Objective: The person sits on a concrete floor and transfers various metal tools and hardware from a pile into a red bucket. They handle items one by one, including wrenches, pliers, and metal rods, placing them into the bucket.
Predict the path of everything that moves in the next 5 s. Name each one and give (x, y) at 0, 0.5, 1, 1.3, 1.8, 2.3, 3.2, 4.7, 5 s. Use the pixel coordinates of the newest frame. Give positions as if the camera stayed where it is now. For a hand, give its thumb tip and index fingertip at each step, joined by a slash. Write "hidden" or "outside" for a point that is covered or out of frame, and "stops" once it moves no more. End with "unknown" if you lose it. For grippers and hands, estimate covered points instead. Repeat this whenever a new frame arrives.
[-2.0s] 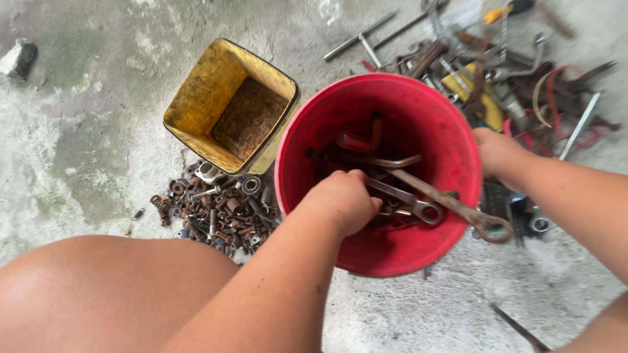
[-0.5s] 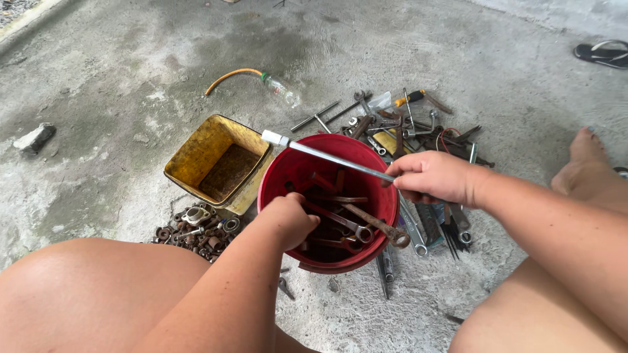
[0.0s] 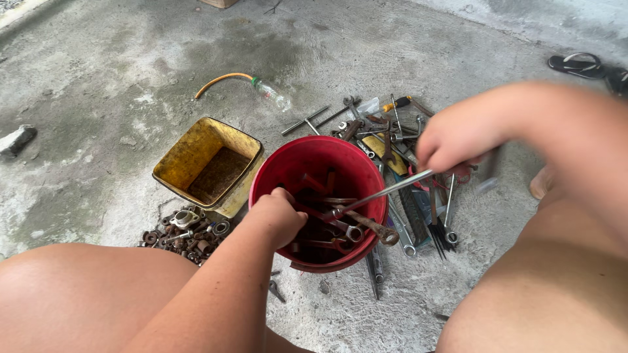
T-handle socket wrench with black grip: (407, 182) (344, 185) (367, 180) stops
silver metal rod wrench: hidden hidden hidden hidden (363, 154) (363, 154) (379, 162) (357, 159) (370, 169)
left hand: (304, 217)/(288, 202) (315, 223)/(300, 202) (320, 225)/(308, 204) (321, 216)/(307, 197) (326, 215)/(312, 207) (329, 212)/(317, 206) (332, 215)/(319, 204) (311, 211)/(291, 196) (315, 210)/(297, 194)
right hand: (435, 174)/(431, 181) (360, 182)/(350, 182) (399, 124)/(390, 118) (429, 153)/(422, 148) (400, 187)/(400, 181) (388, 219)/(384, 198) (384, 198)/(385, 193) (362, 160)/(355, 159) (358, 133)/(341, 128)

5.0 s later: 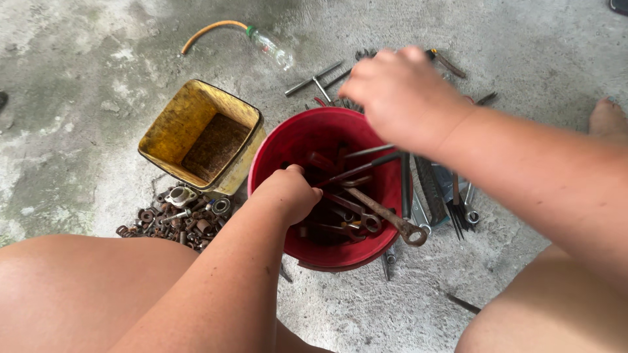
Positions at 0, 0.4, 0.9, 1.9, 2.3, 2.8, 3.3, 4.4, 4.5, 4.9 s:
rusty open-end wrench: (407, 91) (407, 91) (407, 91) (433, 124) (437, 144) (427, 141) (400, 78) (338, 185) stops
left hand: (318, 193)/(298, 172) (326, 194)/(308, 176) (336, 195)/(317, 179) (334, 196)/(321, 182) (334, 198)/(321, 180) (330, 206)/(317, 186) (322, 205)/(308, 191) (331, 206)/(312, 192) (334, 208)/(316, 191) (344, 207)/(327, 197)
right hand: (371, 100)/(349, 93) (465, 81)/(454, 73) (441, 167)/(436, 155) (426, 172)/(433, 167) (431, 142)/(426, 146) (427, 136)/(423, 143) (437, 110)/(417, 106) (433, 157)/(426, 151) (432, 165)/(426, 158) (444, 177)/(445, 164)

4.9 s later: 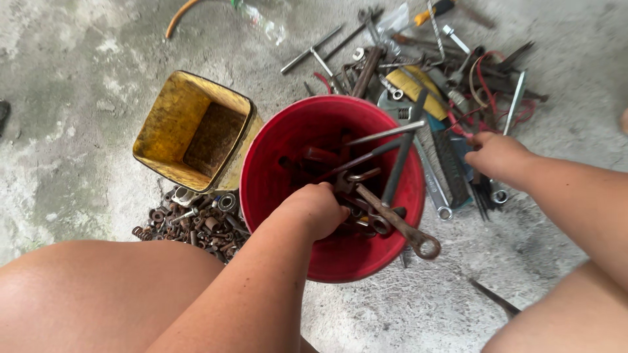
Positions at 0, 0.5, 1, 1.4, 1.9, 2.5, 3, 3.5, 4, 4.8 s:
dark L-shaped socket wrench: (428, 90) (433, 93) (454, 143) (468, 55) (441, 70) (397, 177) (363, 161) (349, 176) stops
left hand: (347, 212)/(328, 199) (344, 202)/(328, 193) (341, 206)/(327, 194) (332, 206)/(318, 186) (296, 195)/(293, 185) (213, 236)/(216, 244) (227, 225)/(230, 242) (293, 183)/(292, 172) (322, 205)/(314, 188) (327, 210)/(320, 203)
right hand: (469, 158)/(470, 142) (443, 145)/(442, 123) (454, 168)/(457, 164) (442, 109)/(436, 107) (402, 145)/(385, 145) (361, 195)/(360, 190) (339, 183)/(331, 179) (423, 53)/(397, 67) (458, 157)/(453, 154) (427, 191)/(421, 186)

